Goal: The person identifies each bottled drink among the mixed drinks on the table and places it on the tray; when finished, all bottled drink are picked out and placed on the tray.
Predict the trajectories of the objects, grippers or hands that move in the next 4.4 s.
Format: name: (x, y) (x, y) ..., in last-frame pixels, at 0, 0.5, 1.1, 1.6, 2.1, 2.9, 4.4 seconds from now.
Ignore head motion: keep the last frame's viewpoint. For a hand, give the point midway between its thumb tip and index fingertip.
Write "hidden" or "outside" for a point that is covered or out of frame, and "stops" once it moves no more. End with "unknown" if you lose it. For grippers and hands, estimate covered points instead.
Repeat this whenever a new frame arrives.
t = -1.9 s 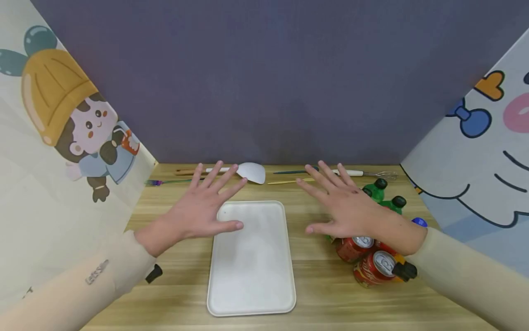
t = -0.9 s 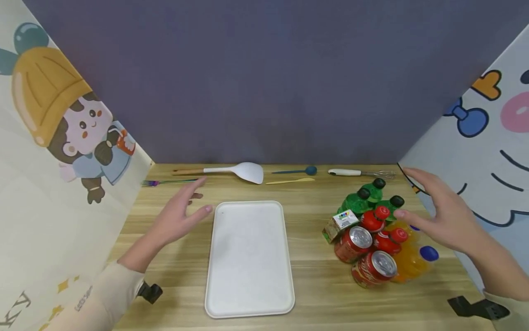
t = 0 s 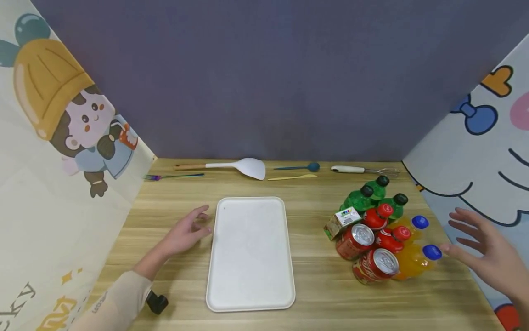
orange soda bottle with blue cap: (416, 260) (416, 260) (416, 260) (416, 260) (415, 260) (427, 253) (337, 179)
left hand: (210, 218) (211, 223) (217, 227) stops
right hand: (451, 226) (442, 242) (429, 254) (426, 257) (426, 257) (447, 248) (348, 169)

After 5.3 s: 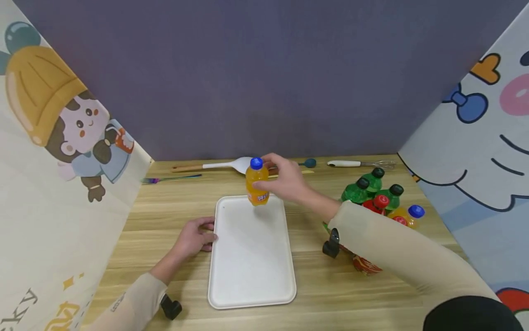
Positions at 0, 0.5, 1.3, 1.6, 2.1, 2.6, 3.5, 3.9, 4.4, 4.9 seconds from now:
orange soda bottle with blue cap: (257, 183) (243, 187) (228, 194) stops
right hand: (258, 174) (242, 179) (226, 186) (224, 188) (225, 188) (229, 187) (290, 178) (342, 178) (399, 195) (432, 203)

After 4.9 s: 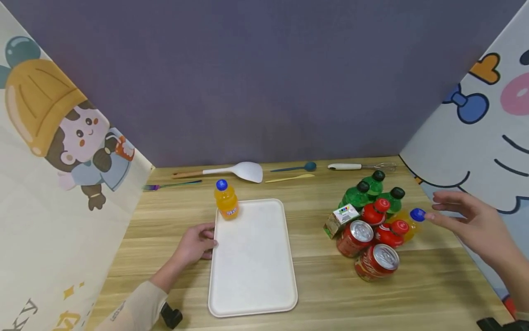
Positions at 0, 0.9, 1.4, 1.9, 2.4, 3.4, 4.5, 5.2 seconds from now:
orange soda bottle with blue cap: (408, 223) (408, 223) (405, 224) (402, 223) (403, 222) (430, 197) (323, 165) (276, 177)
right hand: (433, 206) (423, 222) (419, 226) (418, 224) (421, 221) (460, 184) (339, 148) (281, 165)

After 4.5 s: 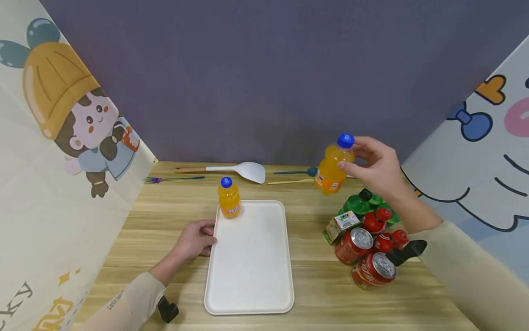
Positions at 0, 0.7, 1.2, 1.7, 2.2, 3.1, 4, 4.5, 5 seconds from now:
orange soda bottle with blue cap: (335, 166) (284, 177) (259, 191) (256, 197) (253, 198) (249, 197) stops
right hand: (346, 153) (287, 167) (261, 181) (257, 189) (253, 190) (250, 190) (253, 194) (272, 193) (323, 185)

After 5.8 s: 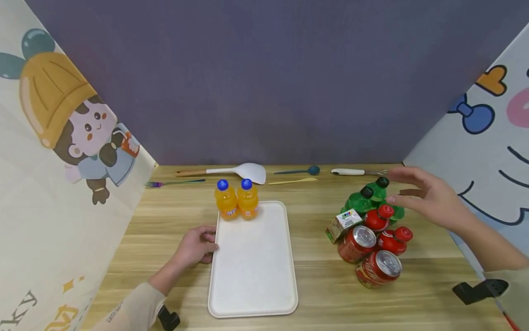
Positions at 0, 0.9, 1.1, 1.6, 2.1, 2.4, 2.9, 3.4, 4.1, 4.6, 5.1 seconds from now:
green soda bottle with dark cap: (396, 212) (396, 212) (396, 212) (391, 209) (393, 209) (393, 208) (394, 208) (395, 208) (406, 194) (418, 172) (384, 161)
right hand: (393, 186) (414, 200) (412, 204) (406, 205) (402, 208) (401, 209) (402, 206) (405, 204) (425, 184) (440, 159) (401, 144)

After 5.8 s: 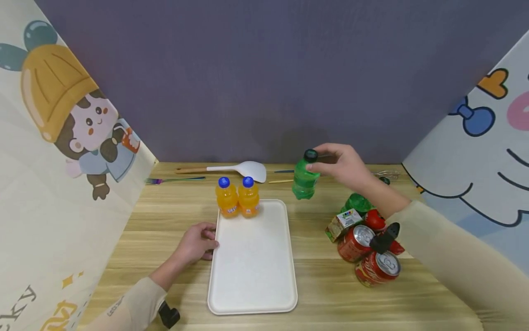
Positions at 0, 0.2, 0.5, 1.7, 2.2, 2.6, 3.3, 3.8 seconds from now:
green soda bottle with dark cap: (306, 176) (294, 181) (280, 190) (270, 198) stops
right hand: (311, 162) (298, 168) (281, 177) (273, 187) (275, 186) (278, 187) (313, 181) (356, 177)

